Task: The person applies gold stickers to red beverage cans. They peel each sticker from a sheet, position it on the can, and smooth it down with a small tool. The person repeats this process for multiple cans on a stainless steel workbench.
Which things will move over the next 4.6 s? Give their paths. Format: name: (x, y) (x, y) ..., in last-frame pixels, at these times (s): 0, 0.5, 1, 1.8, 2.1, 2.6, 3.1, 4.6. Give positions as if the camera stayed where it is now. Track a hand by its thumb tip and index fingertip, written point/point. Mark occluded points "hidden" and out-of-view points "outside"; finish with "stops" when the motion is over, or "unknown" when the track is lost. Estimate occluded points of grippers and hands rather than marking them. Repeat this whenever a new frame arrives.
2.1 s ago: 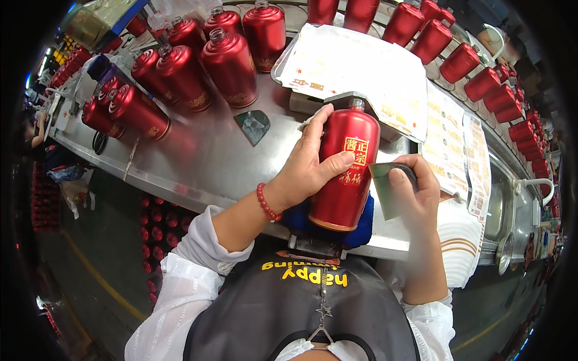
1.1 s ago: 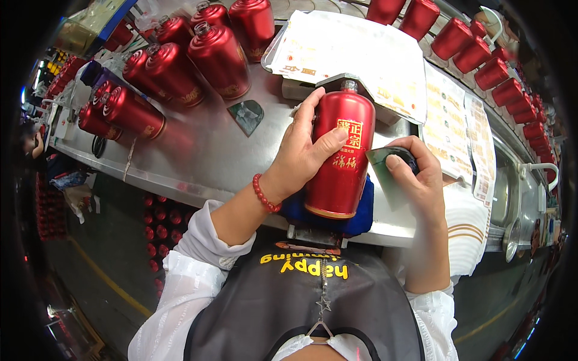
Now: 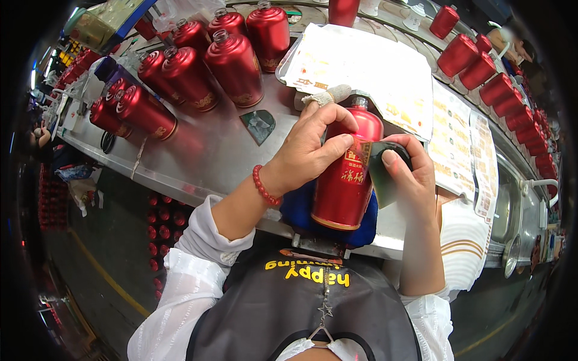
left hand: (347, 139)/(350, 128) (350, 138)/(347, 131) (350, 138)/(348, 130) (354, 159)/(337, 126) (352, 161)/(336, 128) (355, 164)/(338, 126) (347, 153)/(345, 143) (352, 151)/(334, 113)
right hand: (385, 152)/(381, 145) (379, 178)/(370, 149) (382, 160)/(378, 134) (374, 143)/(375, 132) (377, 180)/(363, 161) (374, 189)/(365, 165) (369, 156)/(375, 150) (383, 141)/(383, 131)

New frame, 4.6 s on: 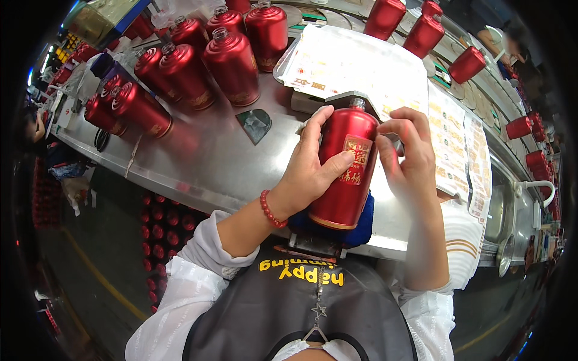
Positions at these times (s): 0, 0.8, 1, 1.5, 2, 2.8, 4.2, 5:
red bottle: (344, 167) (345, 168) (345, 166) (345, 163) (344, 168) (345, 163) (347, 164) (204, 133)
green scraper with black grip: hidden hidden hidden (381, 149) (394, 184) (365, 136) (375, 157) (449, 190)
square gold sticker: (357, 152) (356, 152) (357, 146) (359, 139) (357, 151) (358, 147) (361, 146) (220, 110)
left hand: (350, 151)/(332, 113) (341, 146)/(331, 113) (345, 154)/(330, 112) (345, 156)/(327, 110) (338, 178)/(358, 136) (327, 224)/(317, 166) (329, 224)/(319, 156) (154, 78)/(171, 70)
right hand: (381, 141)/(381, 131) (366, 181)/(372, 148) (367, 186)/(366, 152) (379, 142)/(387, 130) (393, 174)/(397, 168) (363, 140)/(364, 127) (370, 163)/(374, 149) (461, 189)/(460, 169)

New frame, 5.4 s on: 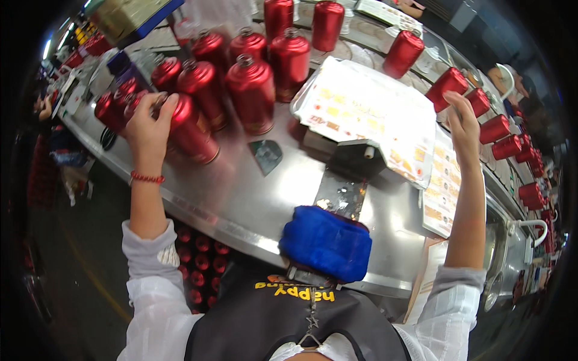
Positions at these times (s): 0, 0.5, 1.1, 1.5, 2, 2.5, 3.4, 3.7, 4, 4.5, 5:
red bottle: (446, 88) (431, 74) (379, 221) (345, 220) (348, 212) (351, 213) (350, 213) (349, 213) (353, 216) (348, 216) (348, 215)
square gold sticker: (221, 134) (207, 124) (207, 124) (207, 124) (207, 124) (207, 124) hidden hidden hidden hidden hidden
long gold two-character sticker: hidden hidden hidden hidden hidden hidden hidden (411, 108) (408, 131) (365, 211) (361, 208)
left hand: (173, 96)/(164, 97) (177, 133)/(162, 109) (401, 214)/(396, 160) (349, 182)/(366, 194) (349, 178)/(355, 179) (348, 184)/(354, 178) (339, 181)/(356, 175) (339, 179)/(352, 172) (343, 277)/(339, 196) (330, 259)/(323, 181) (352, 220)/(339, 164)
right hand: (450, 107)/(445, 97) (444, 56)/(451, 58) (439, 145)/(417, 138) (390, 185)/(375, 176) (413, 148)/(402, 138) (425, 113)/(434, 121) (436, 109)/(440, 110) (412, 94)/(415, 90) (410, 109)/(414, 105) (378, 189)/(386, 187) (369, 186)/(382, 185)

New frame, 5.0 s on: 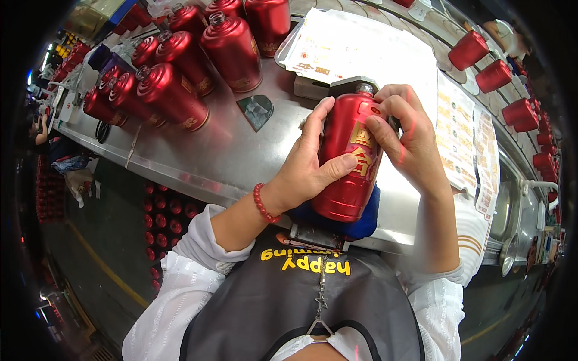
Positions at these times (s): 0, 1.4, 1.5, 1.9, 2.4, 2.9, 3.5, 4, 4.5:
left hand: (354, 159)/(333, 105) (351, 159)/(330, 106) (351, 160)/(330, 106) (349, 134)/(335, 95) (348, 117)/(342, 91) (359, 102)/(367, 93) (351, 137)/(339, 94) (344, 195)/(367, 158) (352, 156)/(334, 100)
right hand: (368, 121)/(382, 119) (371, 117)/(382, 114) (372, 116)/(383, 113) (376, 131)/(389, 102) (371, 135)/(387, 108) (371, 140)/(386, 109) (374, 152)/(389, 118) (381, 159)/(405, 118) (367, 163)/(390, 123)

